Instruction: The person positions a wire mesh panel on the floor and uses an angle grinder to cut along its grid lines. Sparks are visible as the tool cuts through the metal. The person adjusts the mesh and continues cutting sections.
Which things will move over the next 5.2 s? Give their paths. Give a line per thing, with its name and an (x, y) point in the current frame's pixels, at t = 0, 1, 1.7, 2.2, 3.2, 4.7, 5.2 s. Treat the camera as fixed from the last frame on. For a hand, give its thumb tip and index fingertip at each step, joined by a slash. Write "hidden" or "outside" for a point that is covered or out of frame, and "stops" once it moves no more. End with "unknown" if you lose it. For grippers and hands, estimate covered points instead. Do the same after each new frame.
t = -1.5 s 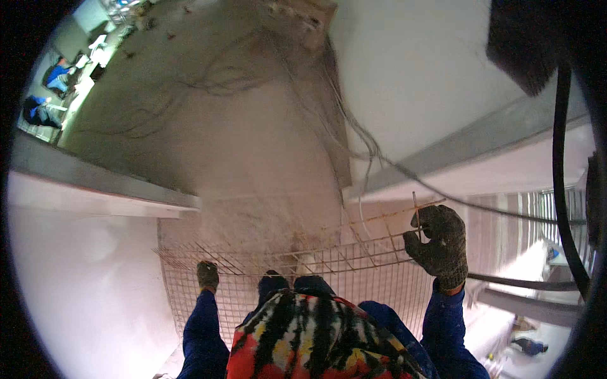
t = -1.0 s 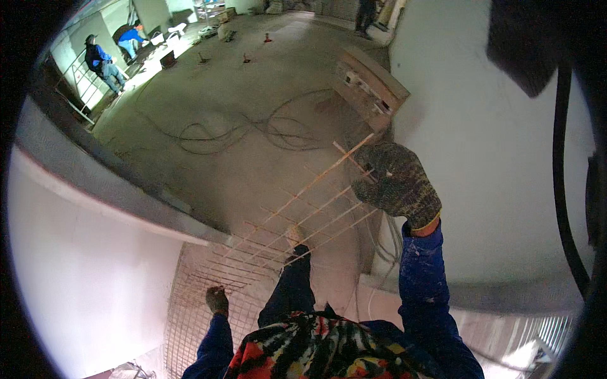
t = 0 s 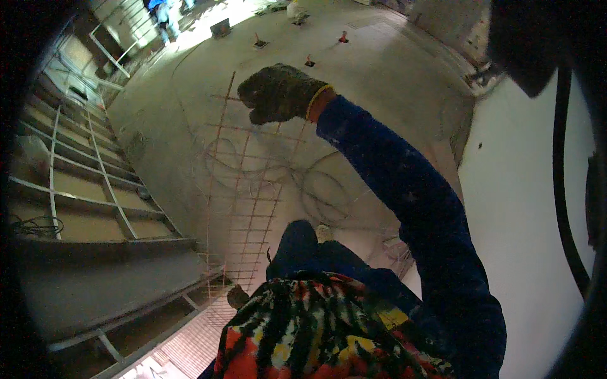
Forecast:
wire mesh panel: (237, 242) (260, 67) (314, 23) (345, 7) (352, 8) (354, 19) (359, 42)
left hand: (237, 282)/(237, 286) (227, 142)/(225, 148) (289, 75)/(287, 79) (314, 33)/(311, 35) (367, 54)/(365, 56) (383, 31)/(385, 33) (382, 44)/(385, 45)
right hand: (254, 120)/(252, 100) (287, 4)/(287, 1) outside outside outside (327, 4)/(325, 6) (326, 39)/(326, 40)

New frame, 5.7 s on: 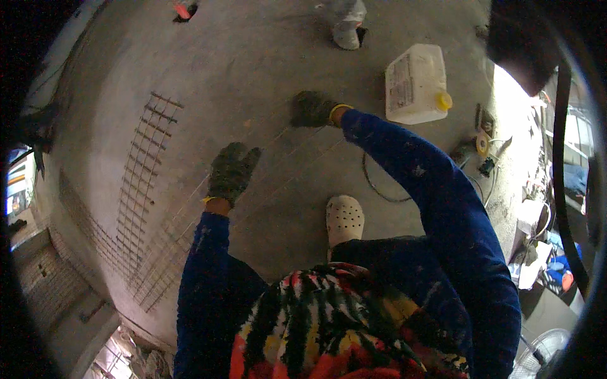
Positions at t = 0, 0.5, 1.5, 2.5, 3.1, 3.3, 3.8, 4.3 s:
wire mesh panel: (223, 194) (201, 185) (223, 188) (209, 197) (210, 193) (211, 189) (201, 189) (201, 189)
angle grinder with yellow disc: (469, 151) (469, 151) (469, 151) (467, 154) (460, 207) (444, 214) (363, 170) (291, 120)
left hand: (239, 164)/(242, 152) (236, 164)/(247, 151) (263, 160)/(259, 150) (241, 175)/(233, 167) (264, 149)/(249, 152) (263, 136)/(249, 142) (291, 187)/(285, 173) (330, 185)/(326, 165)
right hand: (293, 124)/(299, 118) (273, 123)/(277, 110) (284, 138)/(288, 113) (460, 158)/(455, 154) (462, 209)/(456, 199) (440, 218)/(433, 207) (369, 163)/(362, 157) (324, 108)/(305, 101)

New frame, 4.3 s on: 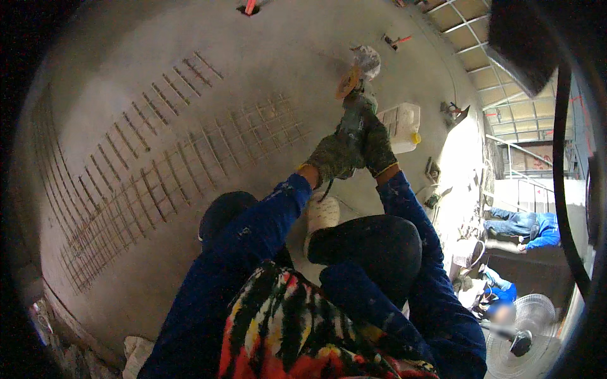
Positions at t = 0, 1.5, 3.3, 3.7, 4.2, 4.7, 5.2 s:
wire mesh panel: (175, 175) (178, 182) (177, 155) stops
angle grinder with yellow disc: (354, 114) (347, 142) (345, 119) (343, 117) stops
left hand: (353, 165)/(352, 152) (233, 175)/(220, 153) (223, 154)/(214, 142) (224, 152)/(214, 140) (223, 150)/(215, 137) (226, 150)/(217, 135) (226, 142)/(216, 129)
right hand: (372, 115)/(357, 109) (343, 145)/(338, 145) (336, 132)/(338, 118) (335, 130)/(338, 117) (334, 128)/(334, 114) (334, 128)/(336, 114) (336, 129)/(338, 119)

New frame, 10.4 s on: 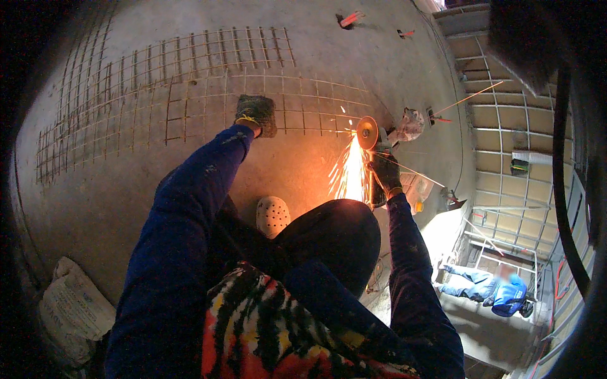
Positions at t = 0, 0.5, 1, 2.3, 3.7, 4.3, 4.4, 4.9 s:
angle grinder with yellow disc: (378, 154) (379, 154) (379, 155) (381, 140) stops
right hand: (368, 163)/(372, 157) (369, 164)/(373, 159) (366, 167)/(371, 158) (370, 153)/(374, 146) (365, 146)/(374, 142) (369, 144)/(374, 138) (366, 151)/(372, 140) (368, 146)/(375, 139)

